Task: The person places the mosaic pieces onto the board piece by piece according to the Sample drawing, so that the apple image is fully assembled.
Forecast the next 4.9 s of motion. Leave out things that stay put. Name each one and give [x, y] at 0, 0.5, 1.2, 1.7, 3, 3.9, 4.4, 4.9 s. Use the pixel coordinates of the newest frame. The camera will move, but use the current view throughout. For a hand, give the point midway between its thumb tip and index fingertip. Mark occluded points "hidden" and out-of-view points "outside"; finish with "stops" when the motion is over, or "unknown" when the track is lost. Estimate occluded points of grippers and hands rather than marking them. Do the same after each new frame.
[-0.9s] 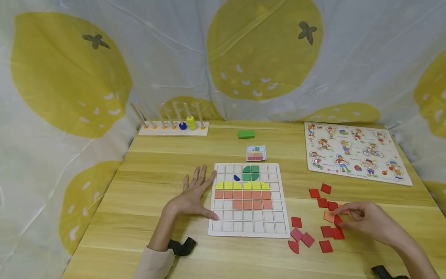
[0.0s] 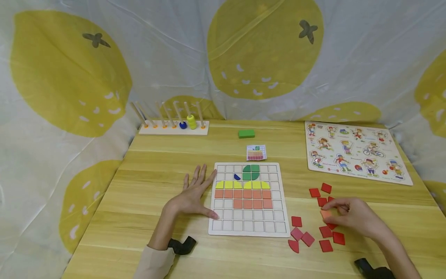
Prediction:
orange square tile: [326, 215] [321, 213] [311, 212] [297, 204] [230, 203] stops
right hand: [319, 216] [316, 214] [305, 216] [292, 208] [224, 206] [222, 206] [296, 196] [340, 208]

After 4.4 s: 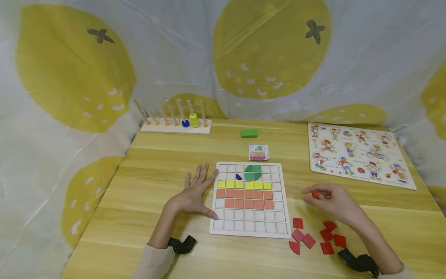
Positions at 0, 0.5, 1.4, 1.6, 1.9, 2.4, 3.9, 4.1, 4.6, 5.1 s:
orange square tile: [345, 211] [345, 209] [255, 203] [230, 202] [224, 203] [220, 202] stops
red square tile: [328, 190] [328, 190] [328, 190] [328, 190] [328, 190] [328, 190] [324, 191] [323, 191] [290, 202] [272, 214]
right hand: [298, 197] [342, 211] [254, 204] [228, 205] [220, 205] [216, 204] [321, 194] [321, 196] [288, 206] [268, 217]

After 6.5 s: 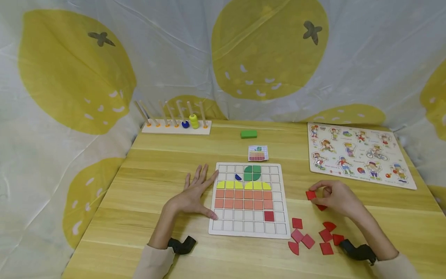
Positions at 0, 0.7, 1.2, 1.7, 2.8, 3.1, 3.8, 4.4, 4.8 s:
red square tile: [311, 195] [304, 194] [262, 215] stops
red square tile: [321, 206] [321, 206] [321, 206] [321, 206] [321, 206] [316, 204] [266, 209] [250, 214] [249, 215]
right hand: [305, 198] [299, 198] [259, 218] [256, 217] [317, 205] [312, 206] [264, 212] [245, 216] [242, 217]

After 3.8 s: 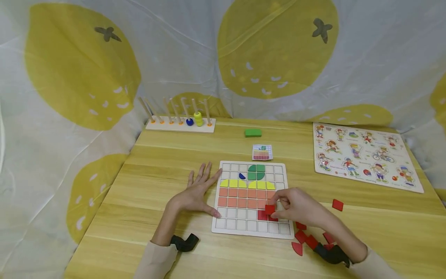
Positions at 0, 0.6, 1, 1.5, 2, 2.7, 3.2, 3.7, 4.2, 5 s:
red square tile: [270, 209] [253, 213] stops
red square tile: [337, 205] [337, 205] [337, 205] [337, 205] [337, 205] [328, 199] [253, 211] [243, 213] stops
right hand: [268, 212] [249, 215] [246, 216] [280, 203] [337, 206] [323, 203] [252, 215] [239, 215] [239, 214] [298, 222]

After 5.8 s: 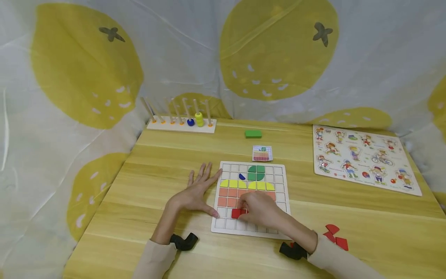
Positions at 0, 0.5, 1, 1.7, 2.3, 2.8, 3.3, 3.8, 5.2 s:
red square tile: [311, 243] [311, 243] [311, 243] [311, 243] [311, 230] [310, 228] [255, 211] [224, 211] [221, 211]
right hand: [235, 217] [227, 216] [226, 215] [272, 217] [301, 234] [307, 231] [252, 214] [220, 215] [326, 228]

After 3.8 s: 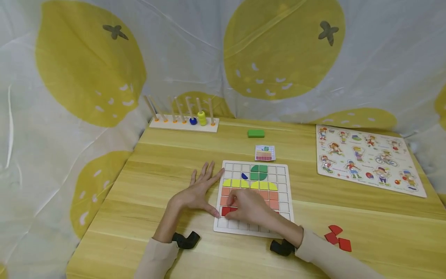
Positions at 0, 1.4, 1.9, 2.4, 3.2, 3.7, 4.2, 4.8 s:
red quarter-circle tile: [335, 229] [335, 229] [325, 217] [324, 216] [277, 217] [279, 213] [287, 205] [304, 211]
red square tile: [345, 245] [345, 244] [334, 230] stops
right hand: [223, 214] [329, 229] [319, 220] [319, 220] [273, 222] [275, 217] [283, 209] [299, 212]

